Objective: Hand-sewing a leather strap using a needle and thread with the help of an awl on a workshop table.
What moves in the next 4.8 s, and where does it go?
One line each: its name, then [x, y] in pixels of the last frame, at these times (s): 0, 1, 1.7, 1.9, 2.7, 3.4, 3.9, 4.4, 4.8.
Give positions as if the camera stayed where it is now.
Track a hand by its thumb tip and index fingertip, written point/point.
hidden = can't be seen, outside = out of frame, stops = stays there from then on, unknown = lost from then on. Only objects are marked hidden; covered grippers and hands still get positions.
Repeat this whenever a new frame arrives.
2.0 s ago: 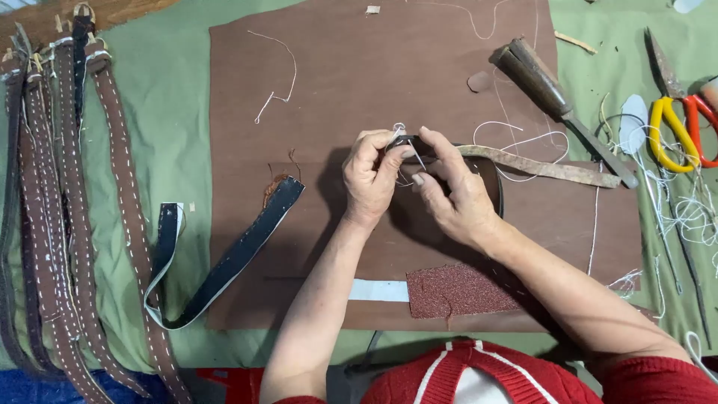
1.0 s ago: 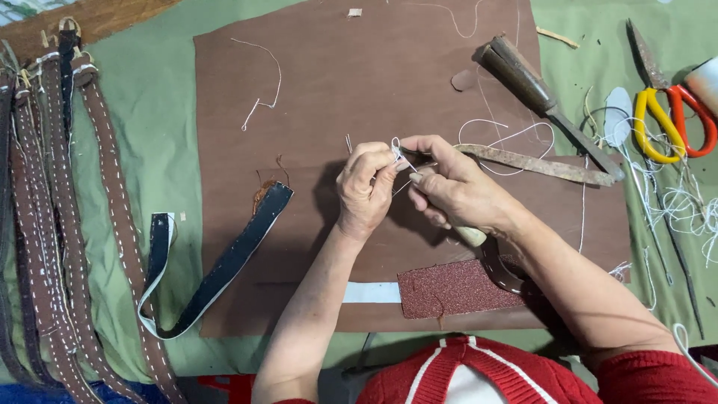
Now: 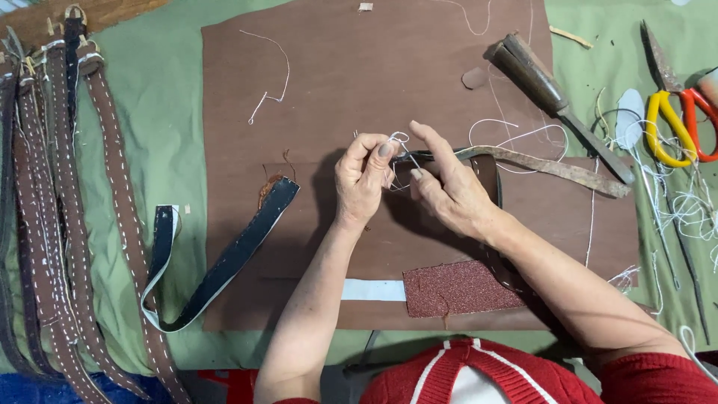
brown leather strap with white stitching: [484, 168] [484, 168] [484, 170] [482, 169] [475, 173] [497, 111] [509, 101] stops
awl with wooden handle: [420, 169] [424, 168] [419, 172] [419, 172] [407, 188] [424, 95] [443, 101] stops
white sewing thread: [398, 140] [399, 140] [393, 146] [393, 147] [388, 176] [399, 100] [406, 112] stops
left hand: [385, 141]/[393, 144] [382, 138]/[390, 139] [387, 146]/[383, 127] [385, 141]/[384, 133] [387, 150]/[386, 151] [393, 38]/[393, 43] [408, 57]/[412, 59] [413, 57]/[418, 58] [412, 53]/[417, 55]
right hand: [420, 175]/[412, 130] [423, 171]/[406, 141] [418, 174]/[401, 147] [418, 175]/[401, 149] [407, 189]/[392, 166] [424, 93]/[405, 73] [435, 80]/[421, 47] [438, 78]/[425, 43] [438, 76]/[425, 42]

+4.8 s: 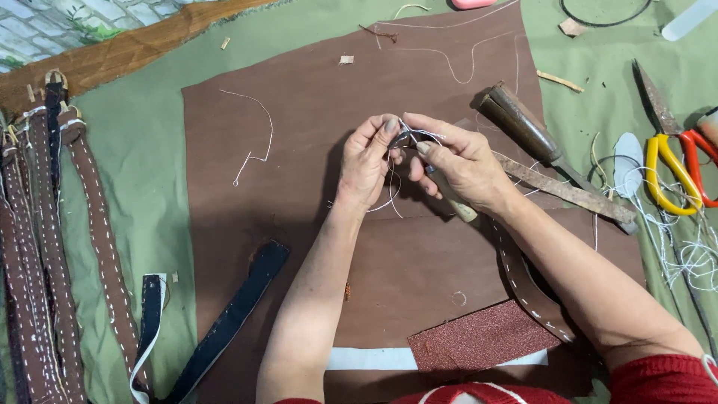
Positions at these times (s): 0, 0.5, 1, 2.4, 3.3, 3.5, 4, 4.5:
brown leather strap with white stitching: [501, 165] [503, 167] [493, 165] [500, 165] [500, 166] [503, 165] [507, 164] [488, 172]
awl with wooden handle: [432, 169] [431, 170] [425, 169] [426, 169] [427, 173] [430, 171] [433, 167] [418, 148]
white sewing thread: [393, 180] [385, 187] [380, 184] [386, 181] [379, 181] [380, 180] [397, 180] [401, 125]
left hand: [394, 119]/[400, 118] [396, 125]/[396, 119] [394, 133]/[394, 130] [386, 127]/[387, 133] [387, 120]/[391, 128] [390, 121]/[395, 128] [416, 138]/[405, 129] [405, 127]/[398, 136]
right hand: [421, 149]/[406, 115] [423, 150]/[407, 121] [416, 164]/[395, 140] [420, 153]/[404, 129] [417, 155]/[400, 128] [421, 150]/[407, 123] [425, 145]/[409, 116] [414, 158]/[408, 113]

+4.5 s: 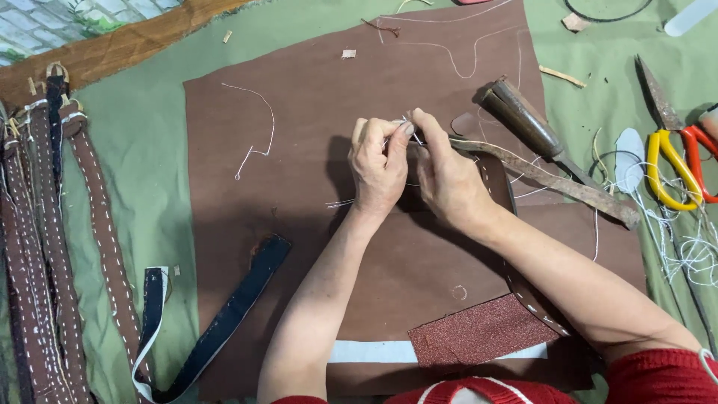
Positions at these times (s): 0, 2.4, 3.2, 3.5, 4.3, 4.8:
brown leather strap with white stitching: [491, 171] [485, 172] [488, 154] [489, 173] [474, 165] [474, 164]
awl with wooden handle: [421, 146] [430, 166] [425, 150] [419, 158] [416, 164] [413, 163]
white sewing thread: [404, 122] [397, 168] [394, 167] [394, 170] [392, 176] [391, 178]
left hand: [409, 125]/[401, 134] [403, 128]/[397, 119] [391, 123]/[384, 118] stops

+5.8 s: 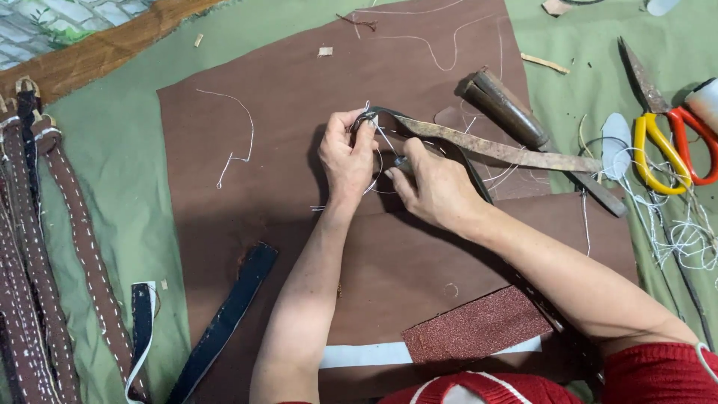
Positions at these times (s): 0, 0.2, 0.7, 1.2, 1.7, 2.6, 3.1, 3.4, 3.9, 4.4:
brown leather strap with white stitching: [458, 159] [460, 159] [461, 160] [465, 164] [467, 163] [459, 142] stops
left hand: [367, 122]/[363, 112] [366, 120]/[363, 111] [366, 119]/[366, 116] [365, 119]/[364, 117] [368, 116]/[368, 118] [356, 111]/[365, 119] [361, 113]/[369, 121] [347, 110]/[357, 118] stops
right hand: [392, 175]/[402, 159] [397, 165]/[390, 159] [394, 161]/[392, 153] [396, 171]/[399, 152] [394, 161]/[397, 145] [403, 148]/[399, 158] [396, 155]/[404, 157] [397, 150]/[395, 168] [393, 152]/[392, 166] [396, 151]/[395, 162]

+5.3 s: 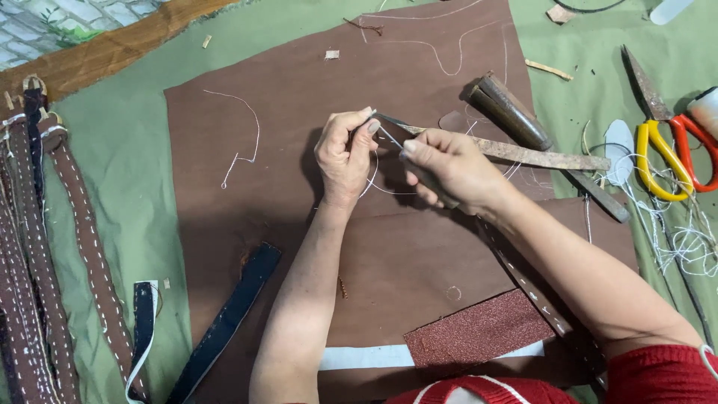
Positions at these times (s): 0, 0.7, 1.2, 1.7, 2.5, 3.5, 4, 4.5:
brown leather strap with white stitching: [482, 150] [469, 168] [465, 165] [463, 163] [460, 162] [466, 156] stops
white sewing thread: [375, 168] [380, 182] [373, 174] [369, 155] [369, 160] [369, 165] [369, 168] [375, 166]
left hand: [372, 119]/[369, 114] [378, 122]/[376, 116] [381, 126]/[364, 119] [331, 108]/[330, 104] [329, 113]/[328, 86] [385, 132]/[375, 126] [336, 114]/[349, 96] [346, 121]/[364, 104]
right hand: [407, 144]/[412, 158] [398, 164]/[407, 149] [392, 165]/[395, 146] [392, 165]/[400, 143] [388, 168]/[396, 145] [395, 161]/[392, 161] stops

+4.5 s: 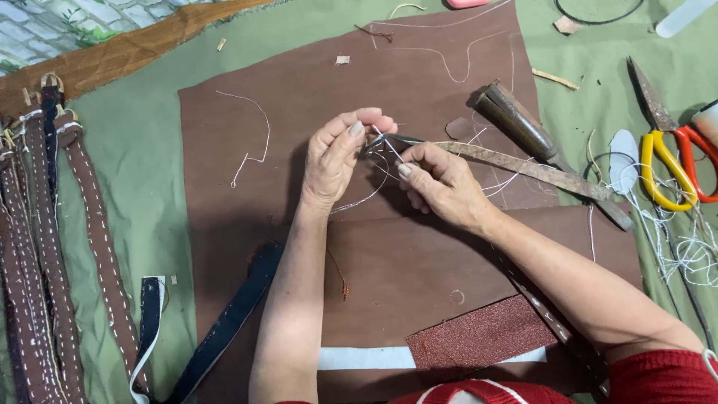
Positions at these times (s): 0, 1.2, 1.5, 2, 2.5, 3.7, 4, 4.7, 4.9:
left hand: [358, 126]/[376, 110] [372, 129]/[380, 131] [368, 131]/[376, 129] [372, 127]/[380, 130] [375, 126]/[377, 128] [399, 142]/[384, 134] [383, 132]/[378, 136] stops
right hand: [404, 168]/[397, 169] [403, 171]/[399, 168] [402, 171]/[399, 167] [406, 166]/[397, 165] [410, 161]/[405, 128] [401, 161]/[396, 131] [408, 165]/[402, 133] [416, 164]/[401, 138] [415, 168]/[398, 141]

